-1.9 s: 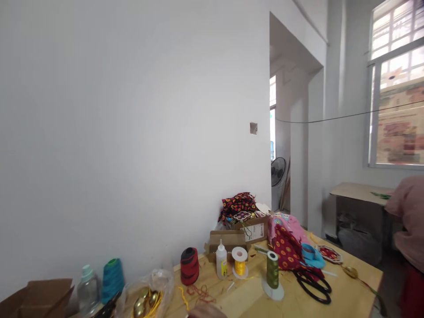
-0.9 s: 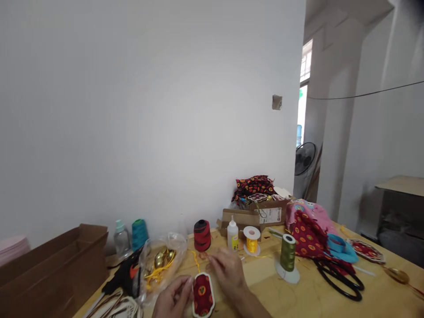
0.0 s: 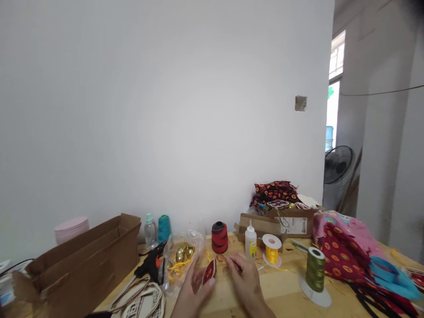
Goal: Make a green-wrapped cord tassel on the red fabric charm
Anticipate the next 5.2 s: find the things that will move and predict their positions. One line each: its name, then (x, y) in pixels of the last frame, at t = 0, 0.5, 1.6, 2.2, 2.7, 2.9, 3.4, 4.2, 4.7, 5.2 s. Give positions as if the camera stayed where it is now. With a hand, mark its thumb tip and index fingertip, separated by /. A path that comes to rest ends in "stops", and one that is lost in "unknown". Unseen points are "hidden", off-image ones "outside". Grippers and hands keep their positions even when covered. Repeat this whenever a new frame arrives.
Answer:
red fabric charm with wooden frame: (209, 273) (210, 271) (221, 295) (217, 302) stops
strand of green thread: (225, 257) (230, 254) (233, 253) (227, 275) (213, 281) (211, 282) (215, 279) (213, 286) (212, 293) (213, 297)
left hand: (210, 277)/(197, 257) (199, 267)/(216, 268) outside/(220, 273) (226, 290)/(231, 299) (219, 283)/(222, 298) (213, 276)/(216, 288) (216, 281)/(214, 294) (201, 268)/(209, 265) (214, 284)/(229, 291) (222, 300)/(234, 299)
right hand: (228, 257)/(225, 267) (231, 253)/(227, 260) (233, 250)/(230, 256) (227, 260)/(225, 269) (218, 274)/(209, 273) (212, 280)/(211, 293) (218, 269)/(219, 278) (216, 286)/(217, 294) (213, 293)/(210, 298) (213, 292)/(211, 296)

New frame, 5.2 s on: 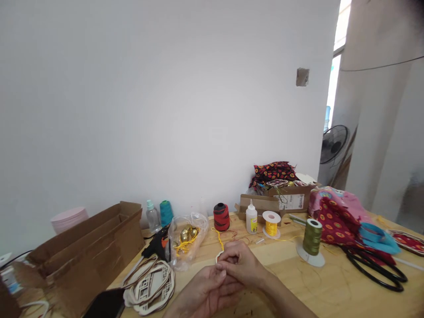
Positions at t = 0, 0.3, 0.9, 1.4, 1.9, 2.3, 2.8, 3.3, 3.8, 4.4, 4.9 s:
strand of green thread: (219, 268) (218, 268) (201, 270) (208, 265) (210, 264) (213, 261) (207, 266) (211, 266) (207, 267) (207, 266) (202, 259)
left hand: (227, 270)/(239, 268) (226, 268)/(241, 278) (197, 244)/(200, 229) (217, 262)/(217, 239) (223, 276)/(228, 268) (219, 277)/(224, 246) (205, 269)/(205, 231) (223, 262)/(220, 234) (206, 258)/(205, 229) (211, 255)/(210, 231) (201, 248)/(194, 227)
right hand: (218, 264)/(217, 267) (218, 263)/(216, 269) (214, 282)/(211, 289) (213, 273)/(208, 276) (216, 261)/(215, 265) (219, 256)/(214, 260) (210, 274)/(208, 267) (212, 265)/(210, 267) (212, 273)/(208, 277) (211, 270)/(208, 274) (215, 263)/(208, 267)

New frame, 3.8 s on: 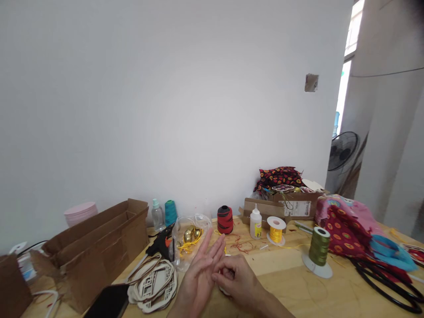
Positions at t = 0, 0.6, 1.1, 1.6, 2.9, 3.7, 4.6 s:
strand of green thread: (211, 269) (211, 268) (206, 260) (216, 262) (194, 269) (217, 265) (215, 262)
left hand: (210, 260)/(210, 230) (215, 257)/(214, 232) (205, 249)/(198, 227) (221, 260)/(221, 238) (184, 243)/(189, 240) (215, 249)/(222, 280) (218, 252)/(219, 273)
right hand: (216, 275)/(212, 279) (215, 273)/(212, 276) (219, 265)/(212, 269) (223, 260)/(217, 258) (215, 279)/(211, 287) (219, 260)/(221, 266) (220, 261)/(219, 265)

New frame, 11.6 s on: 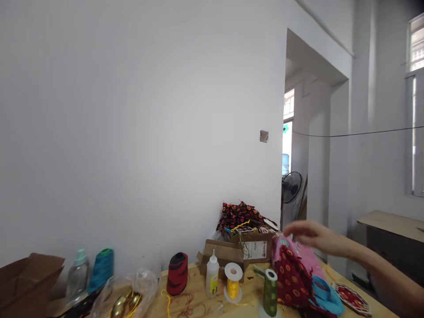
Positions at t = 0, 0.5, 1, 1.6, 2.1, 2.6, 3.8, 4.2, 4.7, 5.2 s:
right hand: (301, 242)/(288, 235) outside/(179, 310) outside outside outside outside outside outside outside outside

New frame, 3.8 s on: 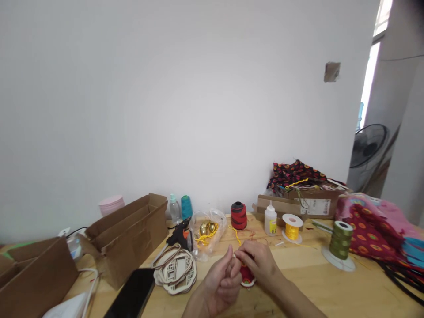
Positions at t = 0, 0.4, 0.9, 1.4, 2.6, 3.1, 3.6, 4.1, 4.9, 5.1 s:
strand of green thread: (233, 261) (221, 258) (233, 258) (236, 257) (223, 255) (228, 255) (228, 256) (232, 259) (222, 257) (223, 259)
left hand: (232, 246)/(232, 274) (212, 239)/(220, 244) (232, 241)/(242, 265) (226, 240)/(245, 265) (214, 233)/(218, 224) (225, 237)/(222, 227) (227, 240)/(227, 226) (227, 241)/(225, 230) (206, 233)/(216, 221) (210, 235)/(218, 222)
right hand: (237, 249)/(240, 260) (234, 259)/(238, 270) (237, 255)/(235, 262) (238, 246)/(238, 257) (231, 269)/(232, 276) (237, 258)/(235, 262) (231, 262)/(227, 257) (236, 265)/(236, 272) (231, 264)/(232, 270) (232, 270)/(233, 273)

